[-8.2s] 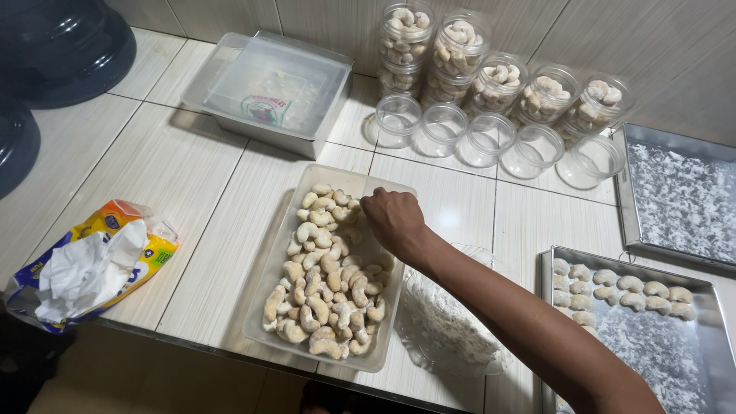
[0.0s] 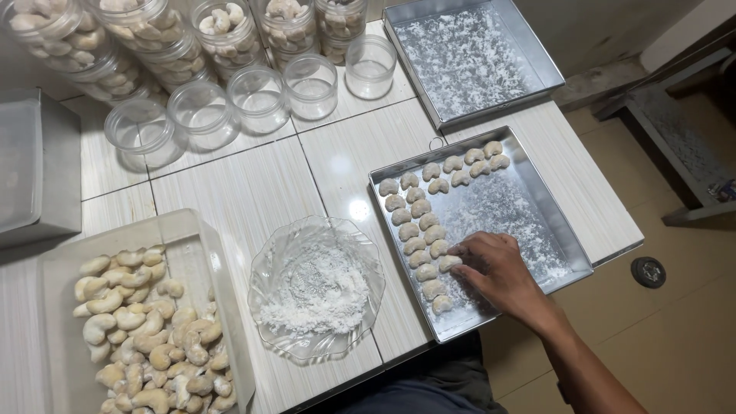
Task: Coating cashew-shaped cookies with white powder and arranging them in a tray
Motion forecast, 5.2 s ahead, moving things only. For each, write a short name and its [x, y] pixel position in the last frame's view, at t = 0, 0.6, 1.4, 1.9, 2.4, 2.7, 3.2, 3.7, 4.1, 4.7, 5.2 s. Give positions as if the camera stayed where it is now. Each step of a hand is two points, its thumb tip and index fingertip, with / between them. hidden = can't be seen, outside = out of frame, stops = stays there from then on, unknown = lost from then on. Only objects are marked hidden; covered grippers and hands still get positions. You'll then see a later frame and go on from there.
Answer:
cashew-shaped cookie: hidden hidden hidden hidden [145, 267] [116, 309] [334, 271] [335, 310] [329, 301] [329, 292] [323, 278]
right hand: [454, 271]/[452, 254] [449, 269]/[448, 255] [347, 284]/[335, 283] [163, 307]/[153, 300] [164, 283]/[171, 284] [119, 310]/[128, 301] [337, 271]/[331, 270] [338, 311]/[341, 299] [337, 296]/[336, 293] [346, 285]/[337, 290] [336, 280]/[322, 271]

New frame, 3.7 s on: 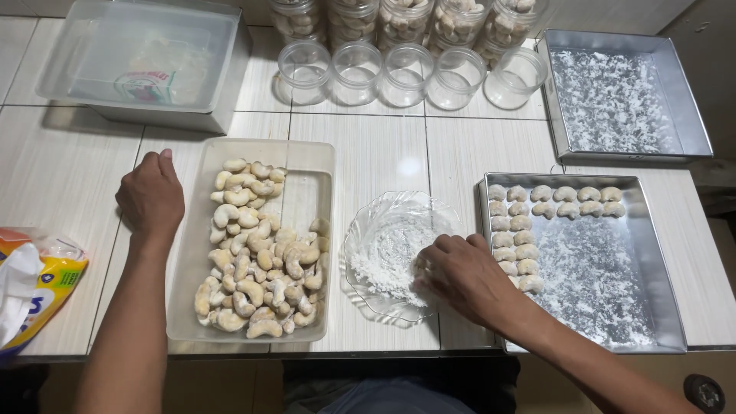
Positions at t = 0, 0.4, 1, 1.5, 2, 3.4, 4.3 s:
cashew-shaped cookie: [421, 279] [414, 271] [420, 261] [418, 247] [420, 248] hidden hidden
left hand: [162, 151]/[159, 174] [174, 153]/[163, 180] [149, 165]/[152, 155] [150, 166]/[155, 158] [151, 169]/[158, 161] stops
right hand: [424, 281]/[429, 272] [424, 269]/[422, 266] [438, 261]/[428, 262] [429, 254]/[420, 241] [429, 258]/[423, 249] [406, 218]/[403, 216] [413, 223]/[406, 218]

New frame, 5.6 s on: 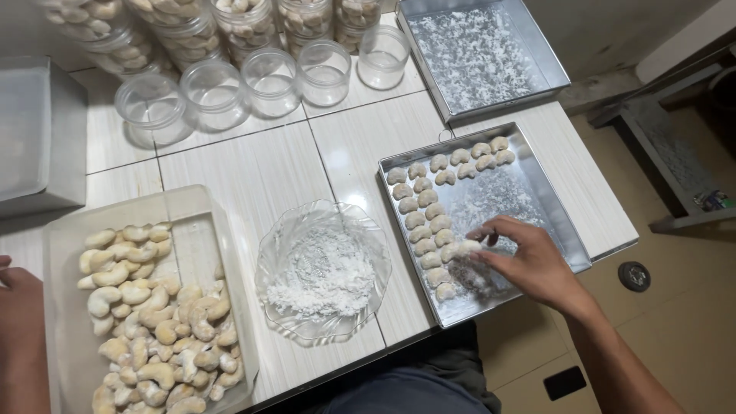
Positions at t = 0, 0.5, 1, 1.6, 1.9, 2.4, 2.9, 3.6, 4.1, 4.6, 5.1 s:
cashew-shaped cookie: [466, 247] [458, 267] hidden hidden hidden hidden hidden hidden [446, 275] stops
cashew-shaped cookie: hidden hidden hidden hidden hidden [102, 251] [227, 256] [325, 248] [318, 289] stops
right hand: [470, 258]/[467, 238] [458, 274]/[458, 259] [429, 258]/[428, 244] [309, 261]/[301, 263] [166, 274]/[141, 266] [137, 263]/[105, 251] [224, 275]/[217, 257] [331, 252]/[326, 248] [316, 294]/[321, 291] [329, 290]/[325, 290] [323, 293]/[320, 288]

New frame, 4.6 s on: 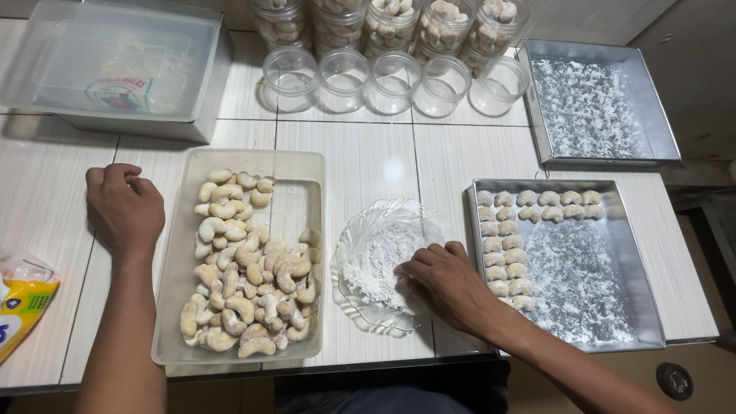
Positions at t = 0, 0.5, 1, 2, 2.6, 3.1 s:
cashew-shaped cookie: [403, 279] [404, 277] [403, 268] hidden [410, 252] hidden
right hand: [411, 281]/[406, 280] [408, 282]/[406, 277] [416, 276]/[405, 272] [417, 256]/[402, 250] [429, 254]/[415, 250] [431, 238]/[429, 232]

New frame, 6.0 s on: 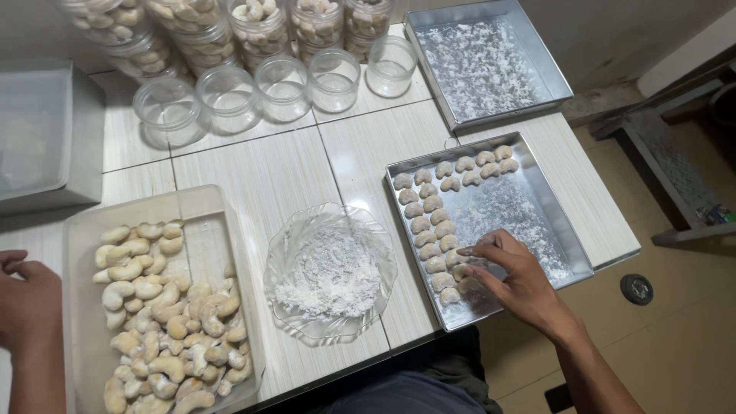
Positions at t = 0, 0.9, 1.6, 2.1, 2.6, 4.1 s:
cashew-shaped cookie: hidden hidden [139, 248] [158, 261] [160, 261] [316, 293]
left hand: [14, 269]/[24, 256] outside/[1, 266] outside outside outside [15, 273]/[17, 269]
right hand: [465, 272]/[462, 255] [219, 267]/[199, 266] [175, 245]/[143, 250] [187, 273]/[171, 265] [176, 276]/[177, 270] [329, 303]/[322, 300]

